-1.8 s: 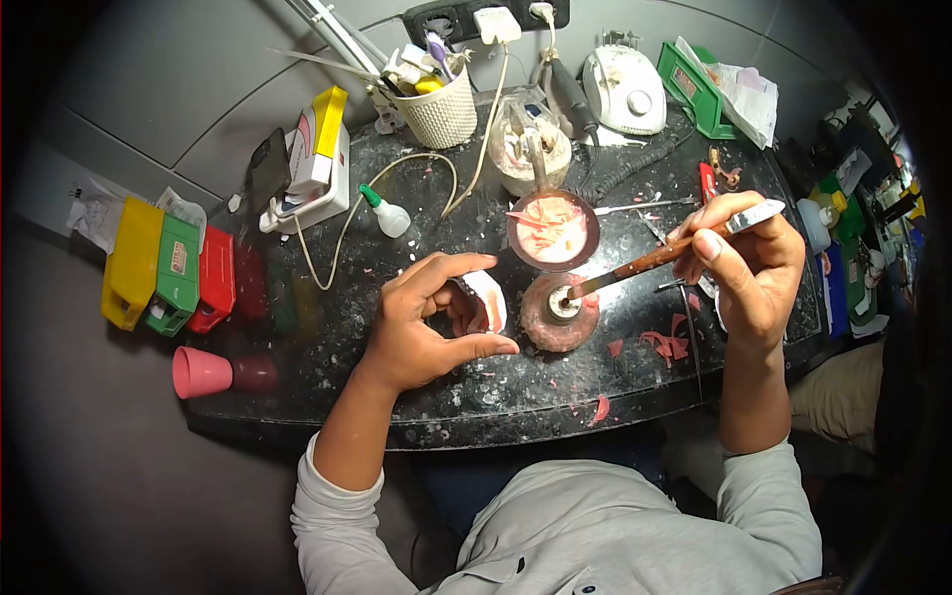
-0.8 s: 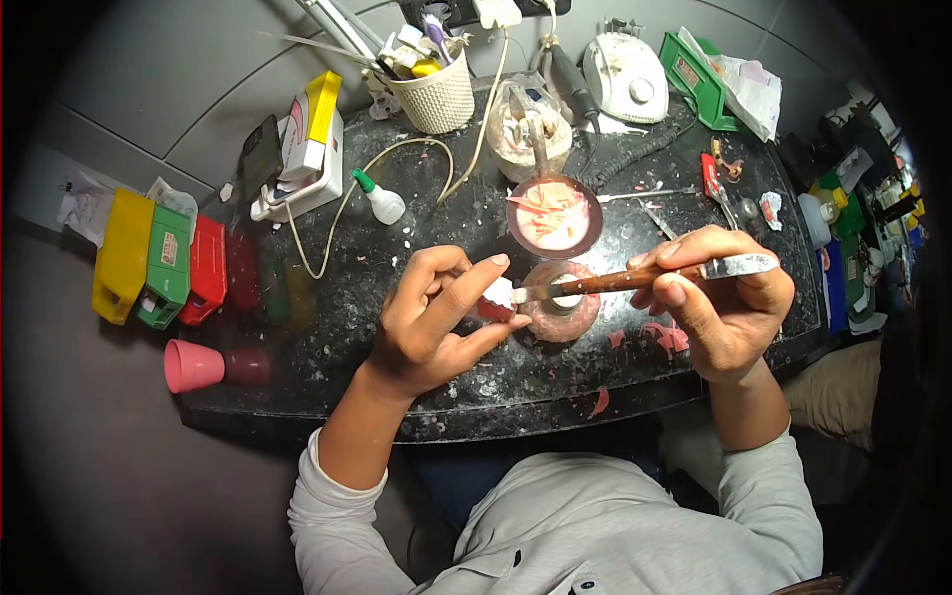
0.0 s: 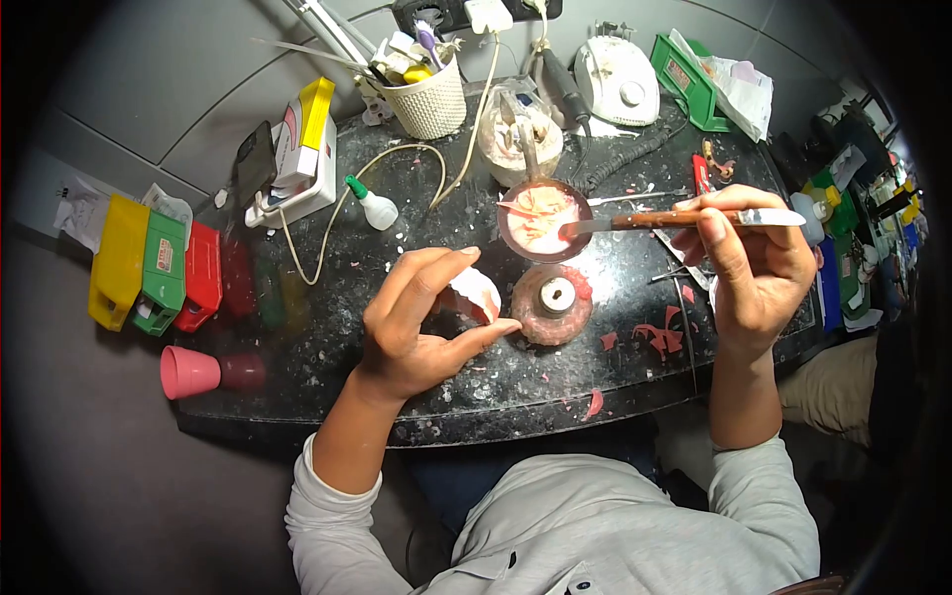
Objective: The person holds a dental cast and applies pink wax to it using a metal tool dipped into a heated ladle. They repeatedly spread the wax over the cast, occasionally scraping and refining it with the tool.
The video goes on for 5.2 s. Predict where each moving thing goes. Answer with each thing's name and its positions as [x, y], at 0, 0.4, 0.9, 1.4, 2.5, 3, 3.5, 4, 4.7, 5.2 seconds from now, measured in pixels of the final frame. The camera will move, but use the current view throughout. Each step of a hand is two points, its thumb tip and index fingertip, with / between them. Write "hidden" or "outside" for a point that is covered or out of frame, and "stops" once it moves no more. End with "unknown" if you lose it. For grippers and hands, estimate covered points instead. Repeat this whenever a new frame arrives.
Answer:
white dental cast with pink wax: [474, 295] [465, 280] [464, 292] [485, 303] [468, 300] [481, 329] [483, 335] [469, 315] [462, 321] [471, 329]
wax knife with wooden handle: [681, 219] [680, 225] [671, 252] [624, 287] [673, 215] [648, 279] [629, 292] [654, 272] [667, 253] [621, 294]
left hand: [507, 324]/[472, 248] [488, 312]/[469, 234] [483, 339]/[476, 238] [498, 352]/[498, 260] [471, 326]/[482, 265] [481, 352]/[486, 313] [484, 361]/[488, 314] [454, 297]/[488, 316] [428, 253]/[484, 335] [451, 266]/[494, 345]
right hand: [708, 215]/[713, 199] [715, 216]/[716, 196] [709, 237]/[707, 217] [650, 293]/[656, 259] [710, 208]/[711, 195] [693, 265]/[689, 241] [665, 287]/[666, 254] [692, 266]/[693, 240] [716, 238]/[711, 211] [642, 301]/[652, 267]

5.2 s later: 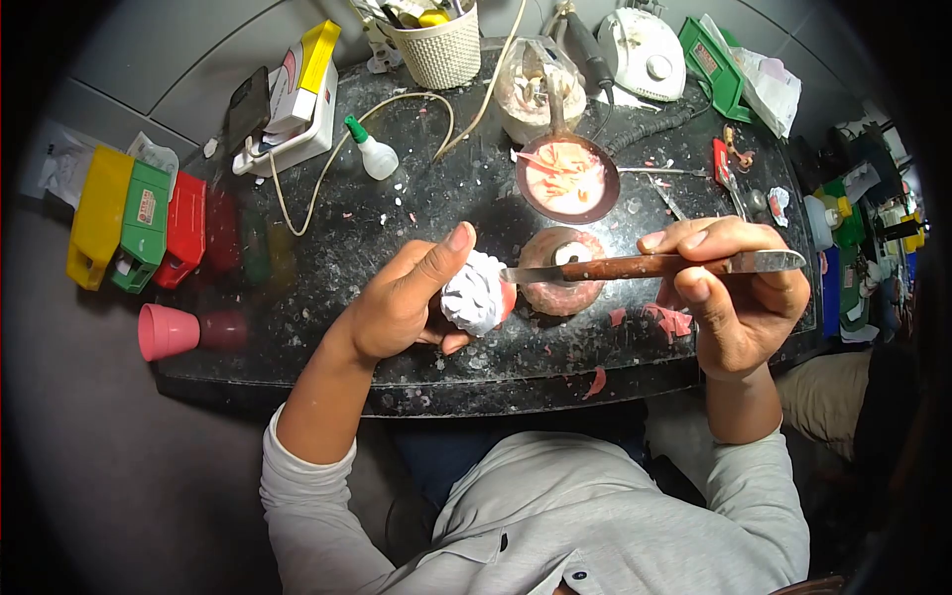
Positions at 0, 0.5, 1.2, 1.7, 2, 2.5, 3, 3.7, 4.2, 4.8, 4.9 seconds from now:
white dental cast with pink wax: [478, 292] [475, 290] [473, 278] [472, 265] [472, 268] [486, 298] [486, 297] [476, 267] [481, 284] stops
wax knife with wooden handle: [654, 266] [653, 277] [675, 276] [714, 188] [718, 211] [650, 286] [649, 283] [707, 189] [654, 272] [641, 280] [640, 281]
left hand: [461, 217]/[500, 312] [454, 216]/[496, 304] [439, 210]/[496, 292] [437, 204]/[482, 238] [440, 206]/[473, 243] [479, 234]/[486, 276] [476, 230]/[489, 274] [453, 219]/[489, 235] [469, 230]/[498, 263] [477, 237]/[501, 262] [476, 240]/[500, 259]
right hand: [676, 277]/[691, 241] [690, 286]/[700, 256] [695, 281]/[716, 240] [754, 187]/[756, 169] [778, 205]/[770, 179] [685, 303]/[698, 259] [668, 293]/[709, 235] [754, 184]/[753, 162] [697, 274]/[705, 245] [653, 293]/[682, 248] [649, 299]/[685, 248]

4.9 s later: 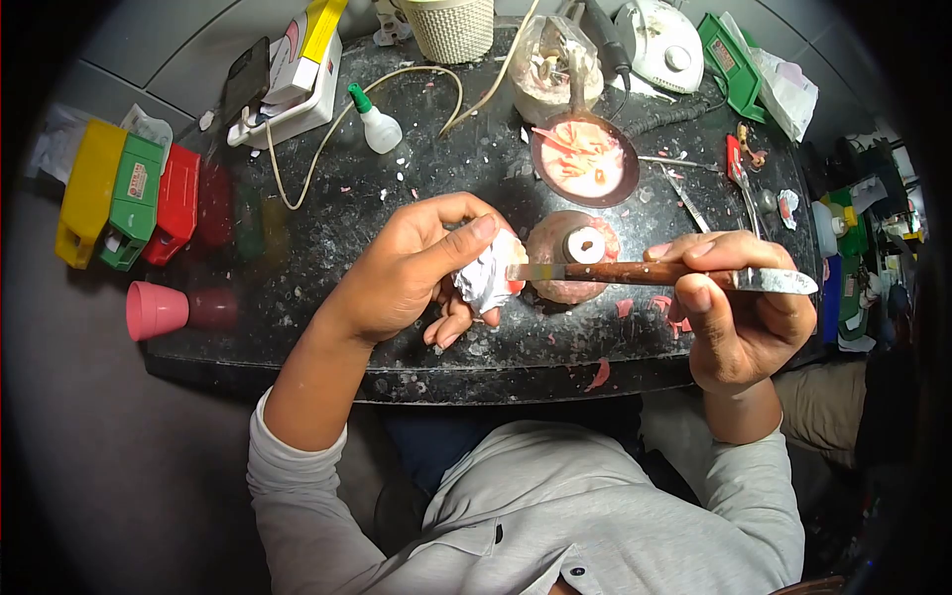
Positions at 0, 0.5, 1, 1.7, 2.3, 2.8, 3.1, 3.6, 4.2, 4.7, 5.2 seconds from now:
white dental cast with pink wax: [491, 271] [490, 241] [487, 238] [498, 270] [499, 269] [498, 272] [496, 268] [492, 256] [488, 274] [488, 280] [494, 278]
wax knife with wooden handle: [662, 274] [697, 304] [748, 206] [659, 343] [648, 350] [652, 320] [651, 325] [701, 278] [642, 300] [647, 314] [644, 309]
left hand: [486, 219]/[509, 241] [478, 196]/[495, 207] [467, 190]/[491, 198] [496, 223]/[515, 244] [495, 219]/[515, 238] [496, 222]/[513, 245] [490, 215]/[510, 238] [475, 195]/[520, 223] [471, 209]/[529, 232] [475, 218]/[534, 239] [480, 216]/[538, 238]
right hand: [669, 292]/[711, 242] [699, 340]/[722, 284] [799, 215]/[798, 189] [656, 397]/[699, 345] [632, 406]/[679, 352] [625, 351]/[676, 313] [624, 364]/[675, 323] [774, 305]/[769, 249] [692, 330]/[710, 285] [716, 365]/[722, 298] [696, 354]/[708, 301]

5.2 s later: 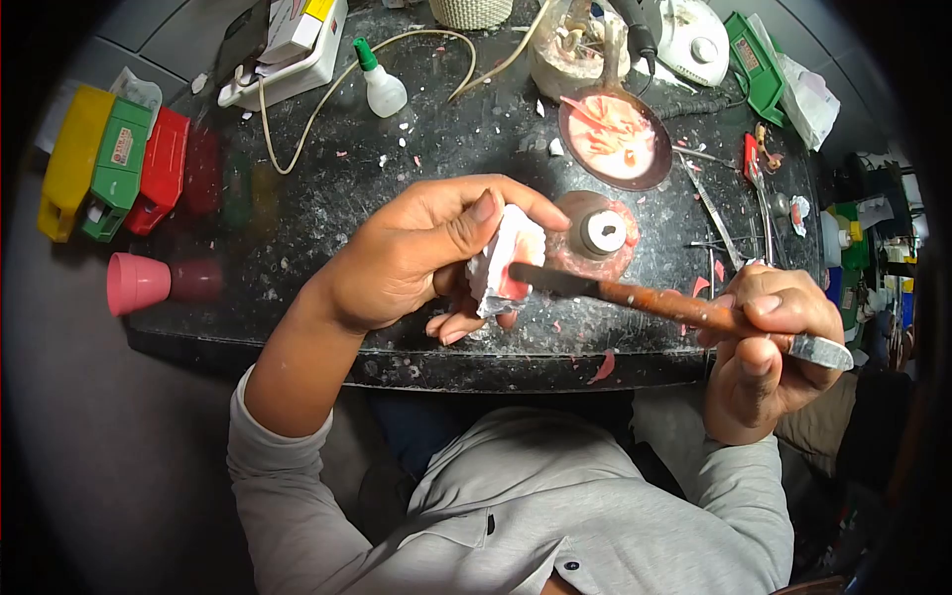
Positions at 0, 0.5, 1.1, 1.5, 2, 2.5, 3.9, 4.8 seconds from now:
wax knife with wooden handle: [680, 308] [687, 303] [777, 222] [766, 206] [701, 293] [698, 293] hidden [685, 296]
left hand: [499, 188]/[556, 218] [509, 192]/[554, 222] [503, 174]/[537, 207] [503, 177]/[535, 210] [513, 195]/[541, 220] [517, 203]/[547, 223] [496, 176]/[543, 199] [491, 177]/[543, 222]
right hand: [735, 364]/[745, 307] [754, 333]/[765, 288] [838, 259]/[838, 227] [817, 225]/[822, 203] [747, 316]/[762, 279] [737, 312]/[751, 278] unknown

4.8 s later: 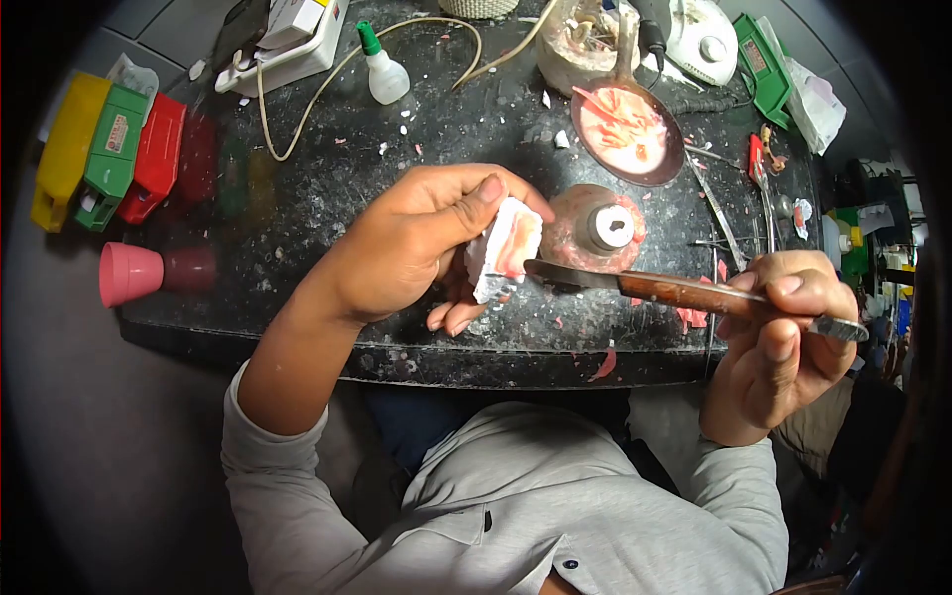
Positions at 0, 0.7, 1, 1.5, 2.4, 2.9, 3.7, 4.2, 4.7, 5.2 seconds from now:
wax knife with wooden handle: [698, 296] [689, 301] [683, 299] [669, 309] [680, 303] [761, 248] [755, 248] [685, 292] [680, 293] [748, 268]
left hand: [498, 167]/[549, 215] [494, 166]/[545, 221] [499, 173]/[546, 226] [503, 182]/[540, 230] [505, 168]/[532, 217] [510, 174]/[525, 210] [490, 154]/[533, 200] [493, 165]/[537, 215] stops
right hand: [780, 332]/[785, 270] [757, 342]/[774, 291] [748, 334]/[769, 285] [722, 356]/[738, 307] [727, 334]/[745, 289] [841, 269]/[830, 231] [833, 263]/[822, 228] [763, 338]/[768, 262] [757, 342]/[760, 264] [841, 303]/[822, 252]

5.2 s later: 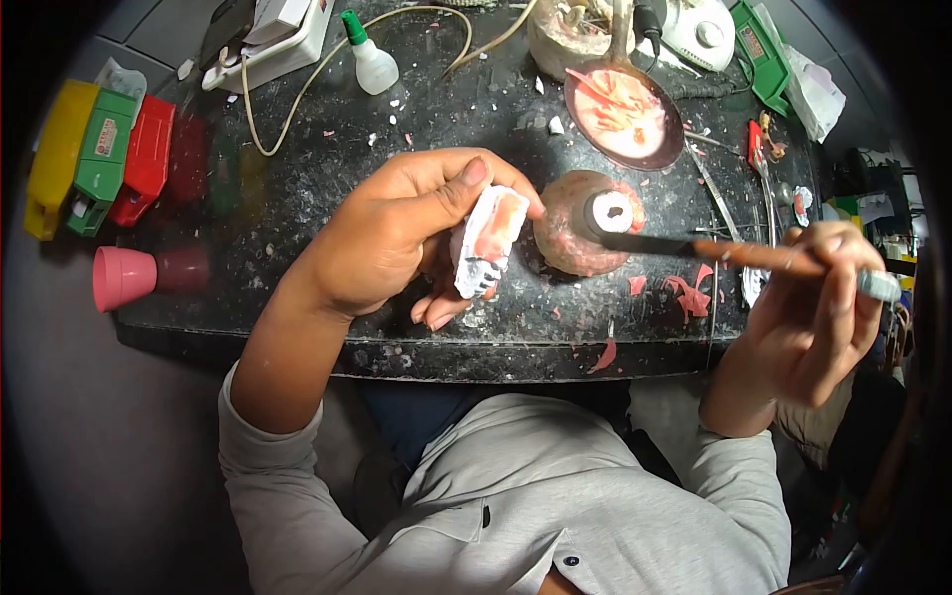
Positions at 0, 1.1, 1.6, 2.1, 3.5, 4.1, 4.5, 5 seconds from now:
white dental cast with pink wax: [489, 239] [494, 262] [508, 231] [516, 218] [515, 230] [525, 248] [526, 243] [526, 219]
wax knife with wooden handle: [753, 256] [724, 283] [766, 224] [771, 226] [775, 229] [736, 267] [761, 244] [785, 184]
left hand: [478, 147]/[533, 205] [491, 165]/[538, 230] [493, 154]/[533, 193] [507, 174]/[519, 167] [505, 168]/[518, 185] [530, 187]/[533, 206] [525, 186]/[529, 202] [514, 206]/[515, 166]
right hand: [848, 294]/[828, 241] [835, 326]/[813, 260] [836, 232]/[824, 207] [833, 231]/[830, 202] [837, 231]/[836, 211] [775, 278]/[786, 250] [823, 265]/[823, 237] [839, 197]/[835, 178]

